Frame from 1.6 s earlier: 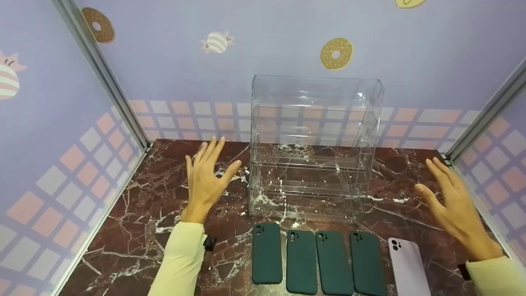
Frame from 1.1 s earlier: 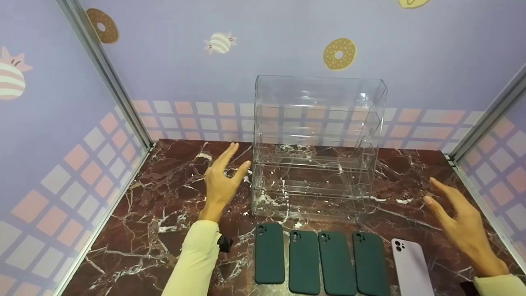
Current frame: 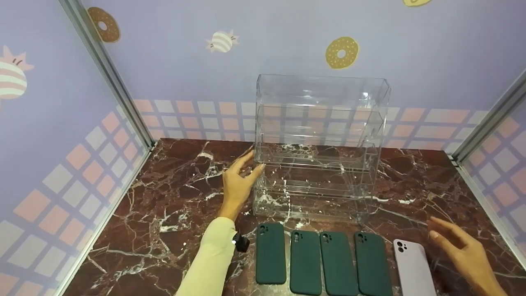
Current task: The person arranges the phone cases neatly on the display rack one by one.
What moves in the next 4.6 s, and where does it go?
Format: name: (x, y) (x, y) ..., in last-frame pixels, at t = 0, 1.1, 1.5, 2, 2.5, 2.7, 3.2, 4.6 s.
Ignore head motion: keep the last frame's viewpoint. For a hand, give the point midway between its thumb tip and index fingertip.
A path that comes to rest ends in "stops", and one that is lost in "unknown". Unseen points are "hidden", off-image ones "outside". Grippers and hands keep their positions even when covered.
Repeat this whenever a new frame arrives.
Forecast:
lilac phone case: (414, 270) (414, 270) (413, 269) (414, 268) (415, 263) (415, 258) (412, 237) (369, 160)
right hand: (427, 220) (415, 250) (416, 251) (416, 248) (421, 237) (425, 232) (428, 217) (387, 140)

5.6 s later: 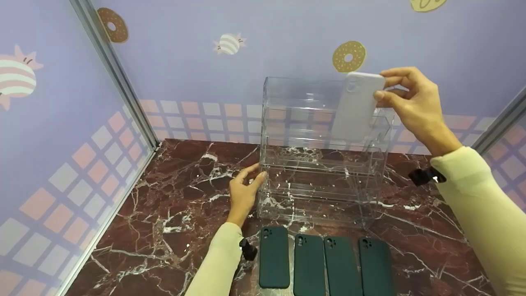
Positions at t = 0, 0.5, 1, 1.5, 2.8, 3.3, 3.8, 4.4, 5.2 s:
lilac phone case: (358, 108) (351, 91) (347, 81) (343, 59) (331, 74) stops
right hand: (374, 83) (365, 68) (360, 57) (359, 35) (341, 49) (345, 50) (368, 57) (383, 102) (396, 184)

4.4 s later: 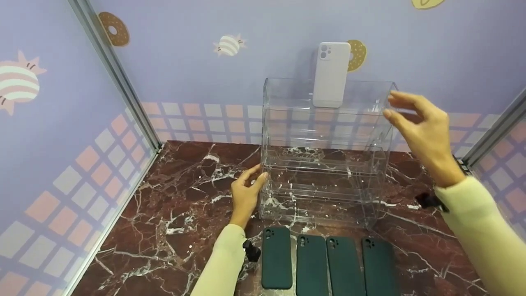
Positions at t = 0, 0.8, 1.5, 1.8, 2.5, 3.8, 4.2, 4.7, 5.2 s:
dark green phone case: (379, 269) (379, 269) (379, 269) (379, 269) (380, 270) (387, 268) (385, 252) (375, 220) (364, 186)
right hand: (383, 101) (398, 183) (384, 231) (382, 244) (381, 247) (393, 237) (396, 224) (390, 198) (380, 165)

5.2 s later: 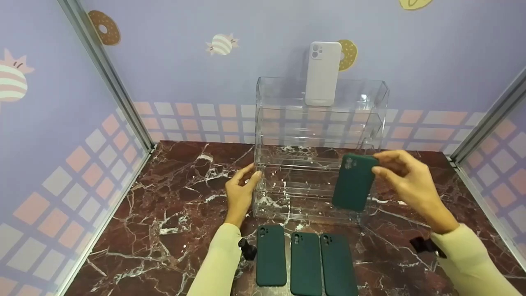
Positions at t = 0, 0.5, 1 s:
dark green phone case: (355, 183) (345, 149) (339, 128)
right hand: (371, 162) (364, 128) (356, 104)

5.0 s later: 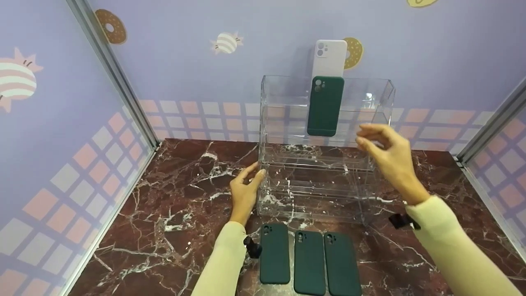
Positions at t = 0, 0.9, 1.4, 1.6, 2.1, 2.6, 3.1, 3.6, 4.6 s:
dark green phone case: (342, 264) (342, 264) (342, 264) (342, 264) (342, 264) (342, 264) (343, 265) (346, 258) (349, 212)
right hand: (356, 132) (352, 200) (347, 226) (344, 232) (340, 238) (340, 239) (344, 242) (350, 230) (359, 189)

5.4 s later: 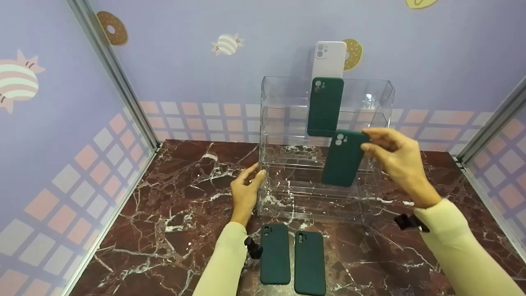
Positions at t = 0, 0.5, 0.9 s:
dark green phone case: (344, 158) (338, 130) (332, 125)
right hand: (361, 138) (354, 108) (345, 102)

